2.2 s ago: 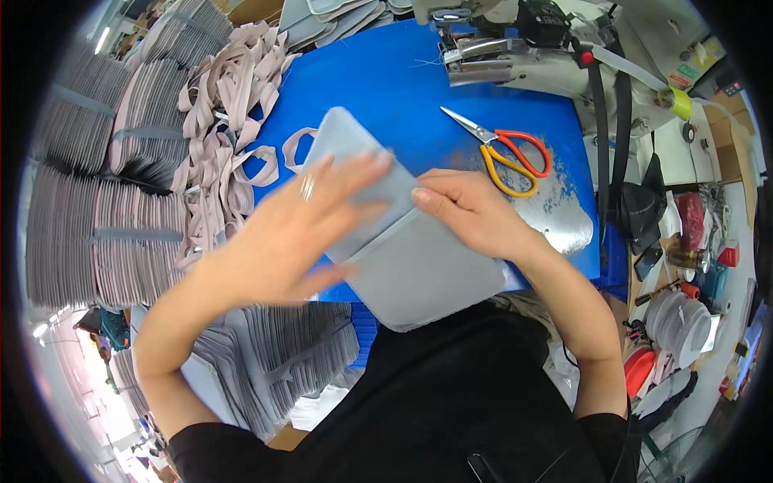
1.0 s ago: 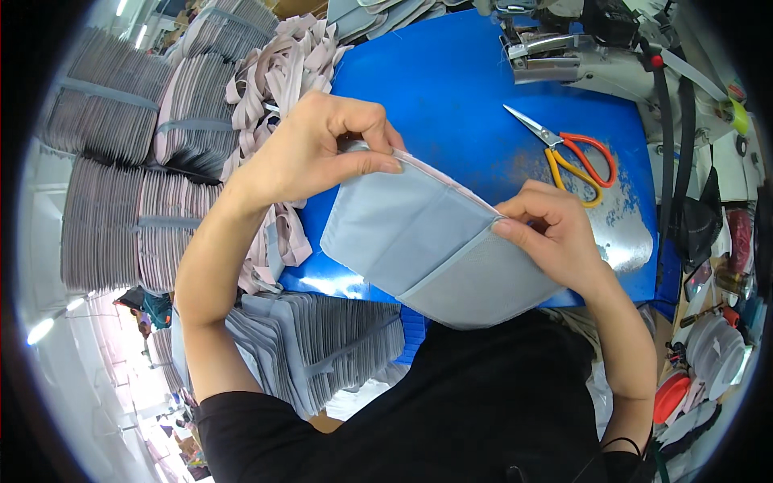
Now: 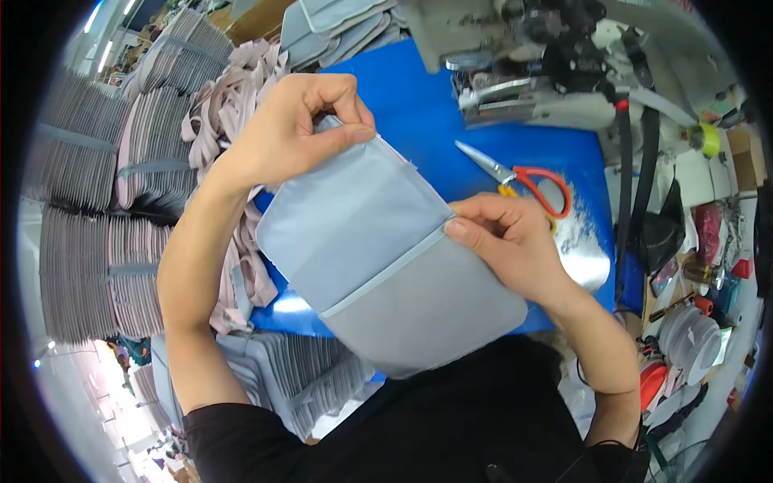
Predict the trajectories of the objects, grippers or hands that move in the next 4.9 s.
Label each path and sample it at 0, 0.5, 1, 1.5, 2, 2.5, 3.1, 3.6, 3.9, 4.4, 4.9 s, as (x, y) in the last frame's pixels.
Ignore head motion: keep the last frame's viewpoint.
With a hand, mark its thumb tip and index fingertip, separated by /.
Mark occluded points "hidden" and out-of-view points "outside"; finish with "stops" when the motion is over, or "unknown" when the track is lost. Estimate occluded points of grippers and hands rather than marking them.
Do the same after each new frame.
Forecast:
gray mesh-pocket panel with pink back: (386, 256) (403, 197) (404, 186) (423, 163) (395, 144) (381, 85) (323, 124) (430, 193) (421, 180) (422, 175) (431, 168)
left hand: (365, 140)/(348, 139) (410, 68)/(426, 41) (409, 59)/(426, 34) (416, 227)/(438, 171) (374, 231)/(440, 188) (373, 156)/(431, 128) (432, 158)/(456, 118) (447, 208)/(442, 146) (409, 229)/(422, 182) (402, 223)/(424, 179) (409, 226)/(418, 179)
right hand: (448, 228)/(441, 226) (472, 151)/(461, 152) (473, 132)/(463, 135) (480, 128)/(467, 132) (486, 182)/(472, 162) (469, 135)/(457, 127) (463, 130)/(452, 125) (443, 131)/(433, 127) (444, 161)/(436, 166) (445, 191)/(438, 165) (451, 205)/(442, 176)

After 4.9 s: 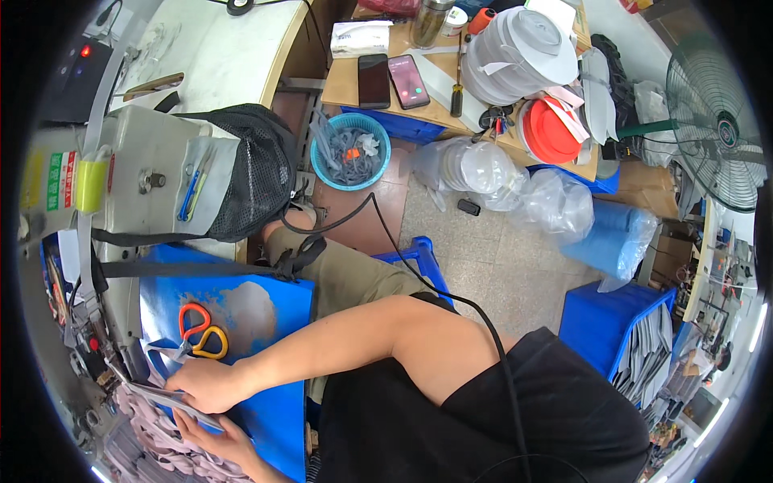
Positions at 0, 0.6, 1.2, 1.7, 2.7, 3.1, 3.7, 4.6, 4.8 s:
gray mesh-pocket panel with pink back: (169, 401) (171, 404) (169, 427) (143, 420) (214, 422) (188, 416) (150, 416) (134, 418) (144, 416)
left hand: (209, 415)/(175, 408) (204, 419)/(178, 415) (215, 437)/(177, 410) (171, 430)/(146, 398) (158, 390)/(138, 378) (263, 435)/(228, 419) (195, 441)/(168, 413) (153, 412)/(133, 388) (158, 403)/(137, 384)
right hand: (189, 400)/(174, 395) (189, 398)/(172, 390) (181, 395)/(165, 387) (154, 381)/(146, 373) (153, 376)/(146, 370) (169, 388)/(160, 381) (164, 386)/(157, 379) (148, 371)/(146, 367) (148, 373)/(146, 369)

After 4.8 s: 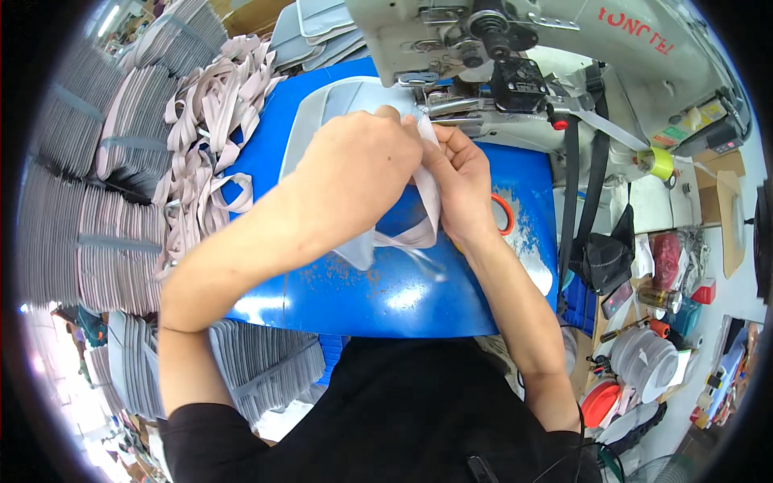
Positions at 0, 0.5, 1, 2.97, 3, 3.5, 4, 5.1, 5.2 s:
gray mesh-pocket panel with pink back: (332, 115) (368, 169) (363, 165) (314, 194) (313, 194) (330, 227) (393, 225) (358, 185) (359, 184)
left hand: (390, 159)/(408, 122) (400, 246)/(421, 176) (346, 213)/(363, 173) (363, 138)/(403, 121) (364, 138)/(403, 120) (385, 145)/(404, 114) (408, 160)/(417, 126) (296, 182)/(283, 148) (290, 180)/(275, 143)
right hand: (422, 141)/(415, 133) (432, 219)/(426, 198) (400, 211)/(427, 202) (420, 150)/(420, 142) (420, 147)/(419, 139) (420, 129)/(417, 129) (424, 165)/(422, 150) (512, 128)/(484, 131) (553, 123)/(523, 127)

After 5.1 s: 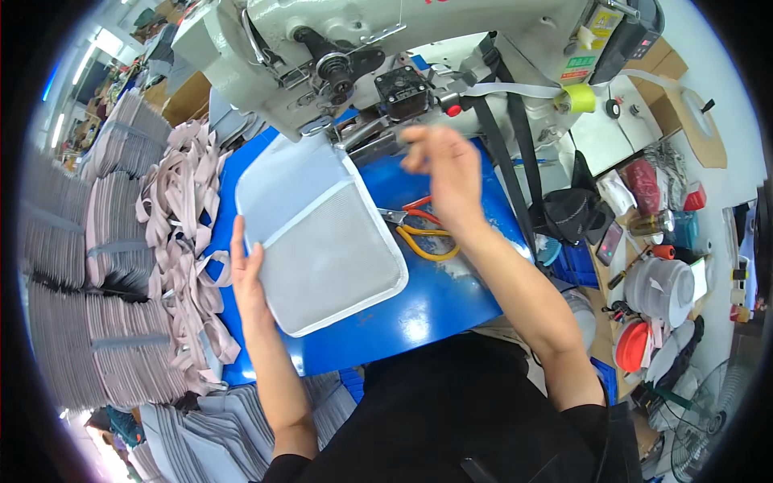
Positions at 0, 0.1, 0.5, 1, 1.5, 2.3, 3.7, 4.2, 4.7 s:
gray mesh-pocket panel with pink back: (316, 229) (317, 228) (314, 230) (302, 215) (283, 167) (270, 216) (327, 304) (333, 307) (337, 294)
scissors with red and yellow handles: (408, 221) (408, 221) (408, 221) (408, 221) (408, 221) (408, 221) (444, 211) stops
left hand: (263, 244)/(244, 217) (257, 243)/(236, 215) (245, 239)/(229, 211) (235, 223)/(221, 196) (219, 166)/(209, 151) (245, 242)/(242, 229) (314, 375)/(304, 355) (219, 441)/(212, 435) unknown
right hand: (420, 131)/(400, 144) (456, 111)/(434, 126) (389, 174)/(387, 180) (374, 209)/(358, 194) (522, 80)/(523, 70) (680, 45)/(669, 40) (464, 211)/(453, 189) (408, 256)/(391, 236) (281, 376)/(269, 346)

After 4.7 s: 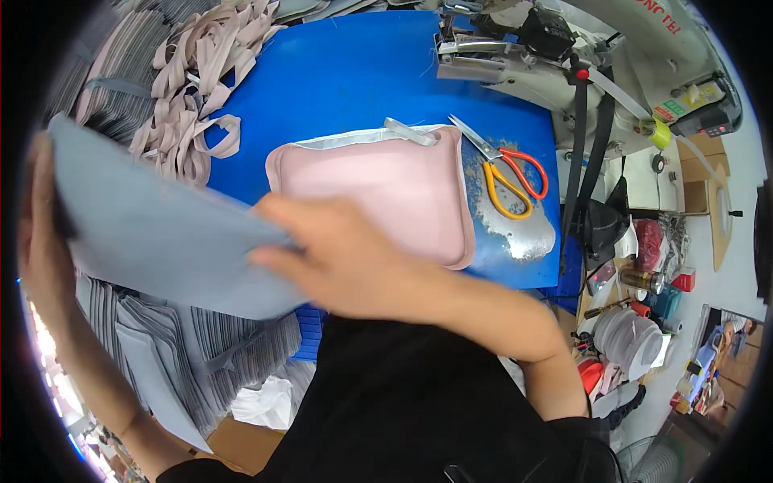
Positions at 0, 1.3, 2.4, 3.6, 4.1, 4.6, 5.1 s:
gray mesh-pocket panel with pink back: (380, 193) (349, 115) (353, 165) hidden hidden hidden hidden
plain gray-blue fabric panel: (169, 229) (344, 223) (339, 244) (353, 169) (365, 136) (359, 128) (385, 75)
right hand: (267, 277)/(264, 233) (388, 147)/(400, 135) (428, 198)/(458, 188) (427, 153)/(429, 165) (446, 99)/(438, 110) (438, 91)/(428, 95) (445, 69)/(434, 77)

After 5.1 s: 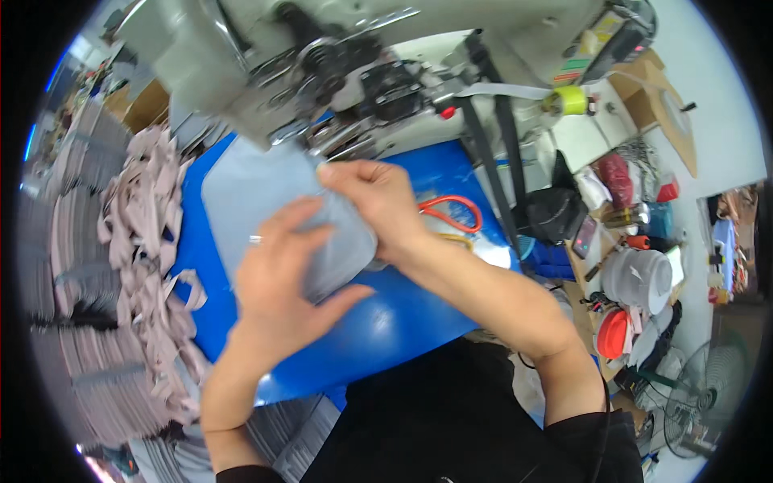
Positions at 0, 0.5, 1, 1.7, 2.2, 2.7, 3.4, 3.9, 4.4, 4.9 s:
gray mesh-pocket panel with pink back: hidden (324, 246) (296, 231) (272, 217) (336, 185) (295, 218) hidden hidden hidden hidden
plain gray-blue fabric panel: (280, 205) (271, 184) (261, 196) (246, 142) (264, 132) (238, 182) hidden hidden hidden hidden
left hand: (335, 258)/(325, 222) (302, 237)/(296, 226) (328, 240)/(334, 232) (351, 170)/(330, 153) (268, 142)/(284, 127) (293, 261)/(296, 250) (374, 271)/(394, 240) (374, 272)/(390, 243) (356, 271)/(365, 241) (305, 232)/(308, 191)
right hand: (328, 170)/(324, 179) (341, 225)/(348, 219) (339, 212)/(335, 216) (362, 145)/(347, 144) (357, 145)/(353, 147) (313, 178)/(314, 182) (308, 132)/(322, 117) (311, 137)/(325, 124) (300, 143)/(314, 132) (277, 166)/(286, 156)

